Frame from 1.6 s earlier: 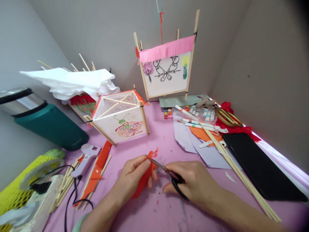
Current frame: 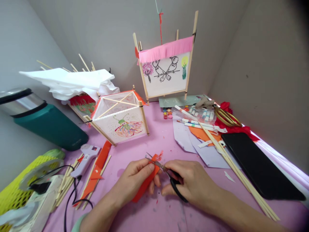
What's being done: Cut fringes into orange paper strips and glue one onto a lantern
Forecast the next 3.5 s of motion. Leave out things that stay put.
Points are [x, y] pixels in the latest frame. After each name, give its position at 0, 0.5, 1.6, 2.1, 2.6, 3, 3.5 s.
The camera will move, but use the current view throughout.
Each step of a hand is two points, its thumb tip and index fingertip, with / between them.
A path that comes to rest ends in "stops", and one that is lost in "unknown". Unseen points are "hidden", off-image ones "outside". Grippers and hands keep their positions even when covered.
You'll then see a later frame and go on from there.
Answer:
black-handled scissors: [169, 173] [170, 173] [170, 174] [170, 173] [169, 175] [169, 175] [176, 172]
orange paper strip: [147, 179] [145, 173] [145, 173] [145, 174] [148, 178] [147, 179] [142, 173]
left hand: [158, 165]/[159, 174] [154, 159]/[155, 170] [155, 160]/[156, 173] [155, 162]/[156, 174] [157, 166]/[160, 176] [156, 166]/[160, 176] [152, 158]/[152, 169]
right hand: [159, 192]/[170, 180] [160, 196]/[173, 181] [161, 193]/[172, 183] [162, 192]/[169, 180] [160, 193]/[168, 182] [160, 192]/[167, 180] [171, 193]/[174, 178]

